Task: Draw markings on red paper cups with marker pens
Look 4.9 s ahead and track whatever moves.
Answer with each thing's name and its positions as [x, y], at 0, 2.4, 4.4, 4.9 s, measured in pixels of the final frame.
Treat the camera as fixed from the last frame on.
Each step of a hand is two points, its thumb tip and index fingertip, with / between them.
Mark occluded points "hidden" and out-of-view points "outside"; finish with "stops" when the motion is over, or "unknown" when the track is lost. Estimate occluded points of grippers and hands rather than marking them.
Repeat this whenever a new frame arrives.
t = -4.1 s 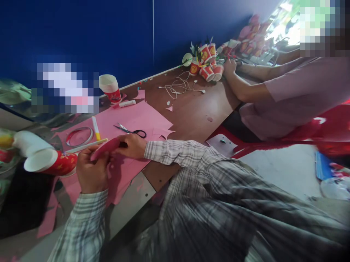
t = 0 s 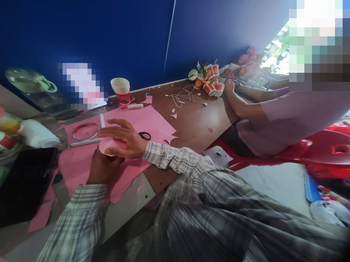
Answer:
white marker with yellow cap: [103, 122] [103, 122] [110, 121] [110, 120]
left hand: [123, 154]/[119, 150] [101, 145]/[111, 137] [106, 148]/[108, 140] [107, 147]/[113, 140]
right hand: [107, 151]/[101, 134] [103, 155]/[89, 139] [100, 113]/[106, 117] [97, 115]/[103, 115]

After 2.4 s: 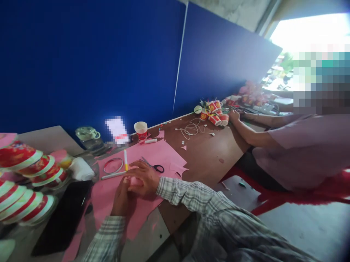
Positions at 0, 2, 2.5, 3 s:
white marker with yellow cap: [126, 160] [132, 156] [132, 154] [132, 151]
right hand: [128, 189]/[121, 175] [127, 151]/[130, 153] [124, 152]/[128, 150] [116, 176]/[116, 172]

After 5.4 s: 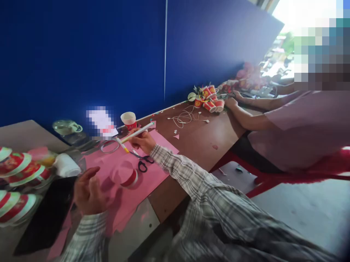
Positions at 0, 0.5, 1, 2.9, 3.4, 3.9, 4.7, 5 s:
white marker with green end: [137, 133] [130, 161] [132, 160] hidden [156, 152] [146, 167] [142, 169] [143, 169]
left hand: [97, 179]/[97, 169] [109, 181]/[106, 173] [106, 182]/[107, 177] unknown
right hand: [127, 137]/[131, 137] [114, 172]/[109, 171] [116, 173]/[111, 172] [200, 154]/[184, 167] [142, 151]/[130, 153] [141, 174]/[147, 169] [134, 176]/[133, 174] [134, 177]/[126, 173]

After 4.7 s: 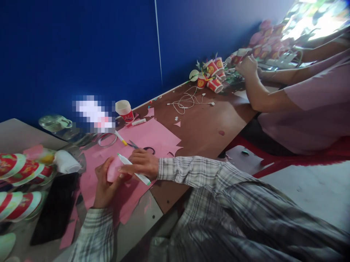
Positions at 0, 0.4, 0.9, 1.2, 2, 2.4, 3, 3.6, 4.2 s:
red paper cup: [125, 175] [125, 175] [126, 173] [131, 170] [130, 172] [131, 173] [132, 172] [133, 173] [130, 175]
pink paper circle: [115, 170] [115, 169] [118, 168] [119, 167] [120, 169] stops
white marker with green end: [135, 170] [135, 170] [132, 162] [135, 151] [127, 148] [129, 150] [128, 150] [135, 146] [138, 159]
right hand: [130, 174]/[130, 170] [130, 174]/[122, 170] [124, 171]/[119, 158] [127, 153]/[122, 144] [118, 155]/[113, 147] [120, 156]/[119, 149] [120, 156]/[116, 149] [131, 141]/[119, 143] [129, 160]/[128, 162]

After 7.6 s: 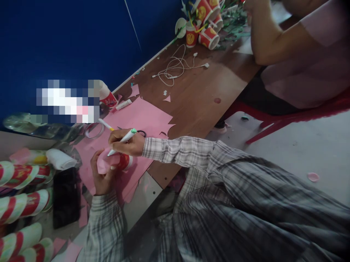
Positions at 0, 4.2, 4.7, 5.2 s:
white marker with green end: [122, 142] [123, 144] [124, 141] [124, 130]
right hand: [113, 144]/[114, 148] [111, 146]/[113, 149] [112, 144]/[114, 146] [112, 131]/[112, 132]

